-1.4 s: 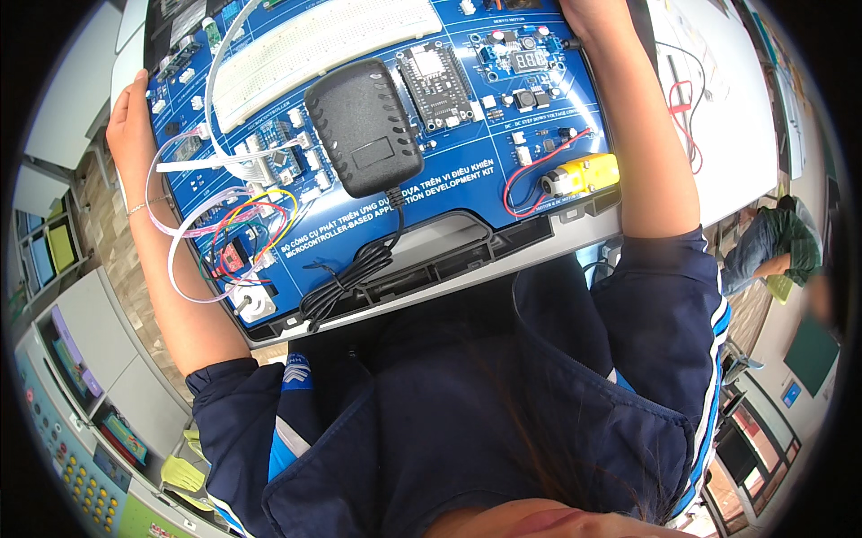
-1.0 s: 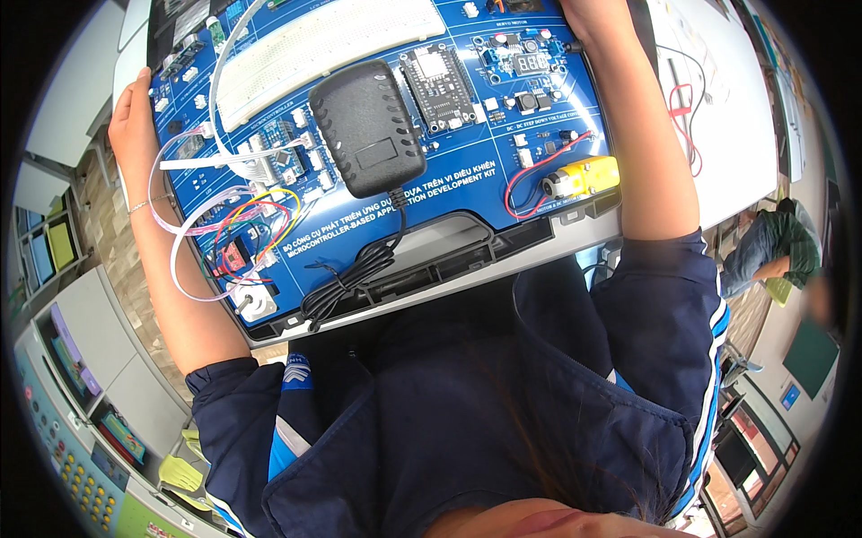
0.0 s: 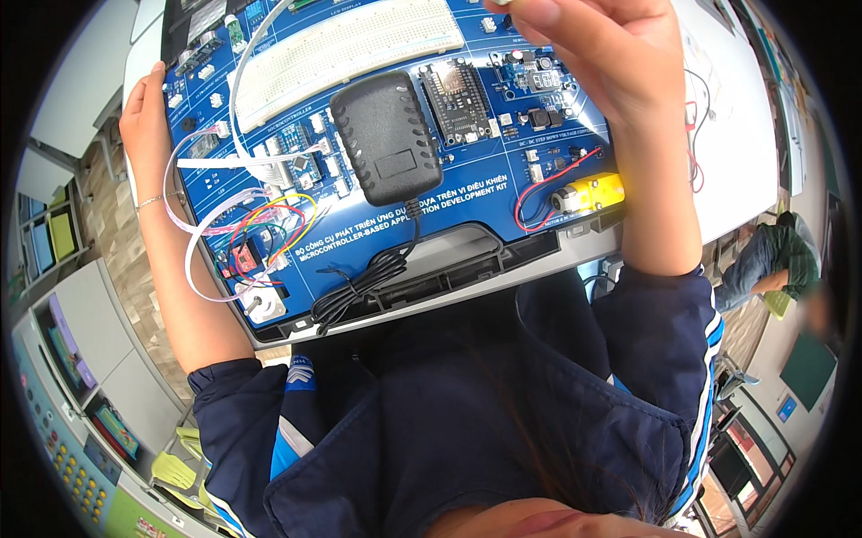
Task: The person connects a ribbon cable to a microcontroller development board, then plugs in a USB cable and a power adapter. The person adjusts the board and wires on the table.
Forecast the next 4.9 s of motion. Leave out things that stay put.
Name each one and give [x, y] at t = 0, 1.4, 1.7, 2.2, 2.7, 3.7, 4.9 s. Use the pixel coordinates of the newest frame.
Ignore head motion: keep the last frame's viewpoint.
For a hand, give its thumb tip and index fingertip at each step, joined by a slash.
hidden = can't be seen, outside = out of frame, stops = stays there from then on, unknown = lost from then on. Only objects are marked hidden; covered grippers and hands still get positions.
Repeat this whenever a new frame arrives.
thin white ribbon cable with connectors: [501, 3] [650, 14] [653, 26] [620, 6] hidden hidden hidden
left hand: [157, 69]/[170, 70] [158, 68]/[171, 72] [157, 68]/[171, 71] [159, 67]/[172, 70] [159, 65]/[172, 69] [171, 61]/[185, 72] [180, 52]/[197, 67]
right hand: [509, 17]/outside [614, 38]/outside [609, 52]/outside [603, 23]/outside outside outside unknown

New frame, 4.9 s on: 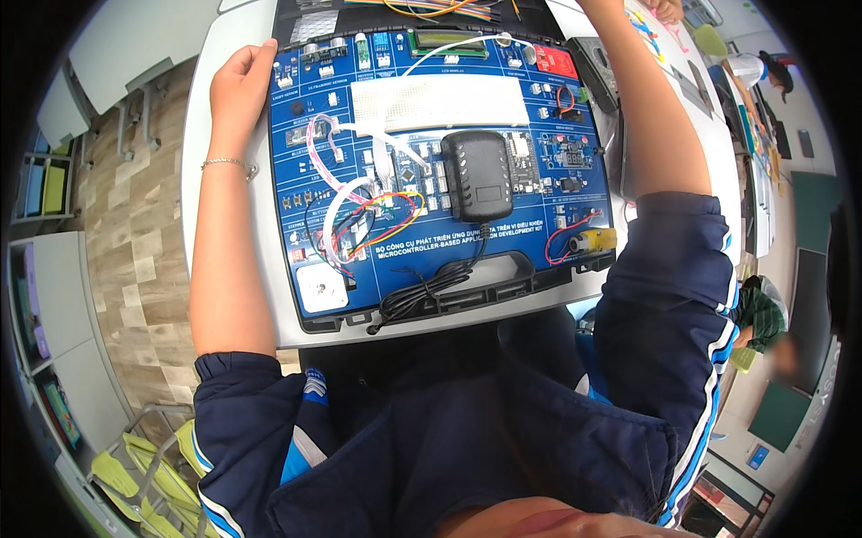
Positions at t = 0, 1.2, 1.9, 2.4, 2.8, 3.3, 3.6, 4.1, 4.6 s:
thin white ribbon cable with connectors: hidden hidden outside [536, 30] [527, 41] [531, 42] [534, 42] [634, 63] [640, 85]
right hand: outside outside outside [598, 88]/[575, 68] [602, 88]/[576, 72] [604, 86]/[579, 73] [605, 86]/[579, 73] [630, 96]/[619, 66] [645, 94]/[632, 75]

